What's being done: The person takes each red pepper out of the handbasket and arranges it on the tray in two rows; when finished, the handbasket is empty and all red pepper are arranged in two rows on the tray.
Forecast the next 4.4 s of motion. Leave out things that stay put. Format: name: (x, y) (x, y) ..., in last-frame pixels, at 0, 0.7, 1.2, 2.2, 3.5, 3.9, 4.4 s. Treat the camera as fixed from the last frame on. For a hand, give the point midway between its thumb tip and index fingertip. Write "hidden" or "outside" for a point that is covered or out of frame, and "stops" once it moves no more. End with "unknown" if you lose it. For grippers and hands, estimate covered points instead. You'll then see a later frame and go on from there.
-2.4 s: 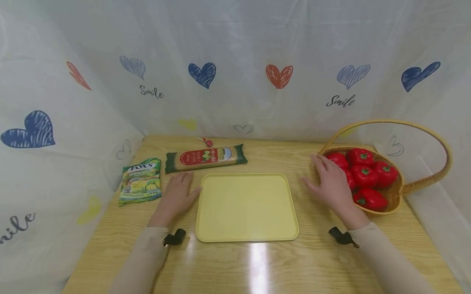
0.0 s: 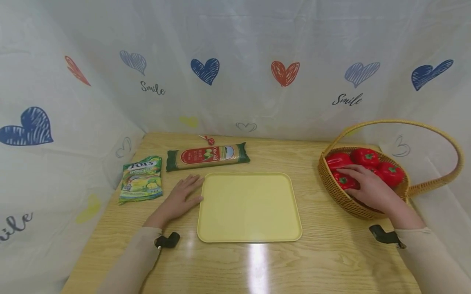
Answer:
red bell pepper: (345, 180) (349, 178) (352, 177) (350, 172) (315, 178) (304, 180) (289, 181)
right hand: (342, 183) (345, 179) (347, 176) (345, 170) (310, 177) (299, 179) (283, 181)

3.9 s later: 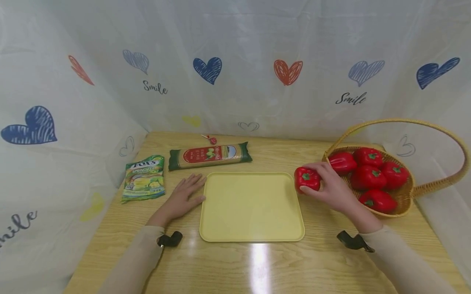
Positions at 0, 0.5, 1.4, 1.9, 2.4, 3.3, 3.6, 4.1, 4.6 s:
red bell pepper: (307, 180) (292, 180) (270, 181) (257, 181) (247, 179) (229, 177) (225, 177) (219, 177) (219, 177)
right hand: (302, 179) (286, 181) (263, 181) (251, 180) (240, 178) (222, 176) (217, 175) (212, 175) (211, 176)

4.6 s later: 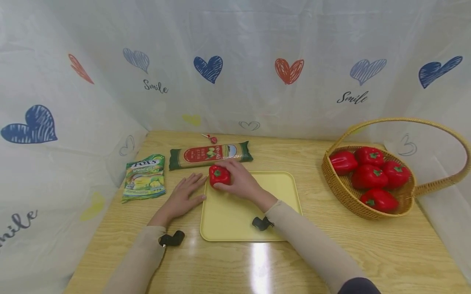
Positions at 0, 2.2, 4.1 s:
right hand: (212, 175) (242, 174) (290, 175)

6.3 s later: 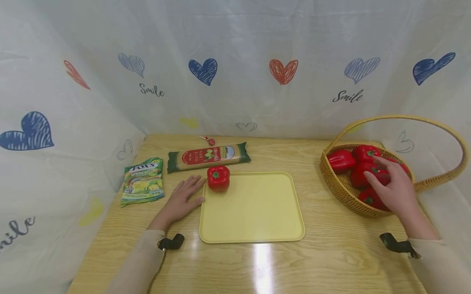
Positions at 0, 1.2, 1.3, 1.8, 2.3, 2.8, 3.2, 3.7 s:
right hand: (372, 165) (369, 170) (368, 170) stops

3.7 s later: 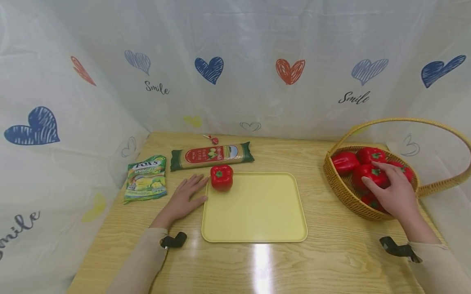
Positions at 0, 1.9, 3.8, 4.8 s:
red bell pepper: (370, 177) (351, 178) (308, 185) (289, 183)
right hand: (370, 171) (347, 175) (304, 183) (284, 182)

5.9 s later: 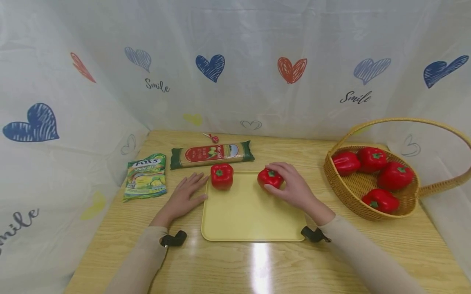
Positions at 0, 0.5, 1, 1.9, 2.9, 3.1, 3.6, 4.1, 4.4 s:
red bell pepper: (270, 179) (262, 176) (255, 176) stops
right hand: (264, 177) (256, 175) (248, 174) (244, 174) (246, 172) (248, 172) (254, 171) (260, 172) (266, 173)

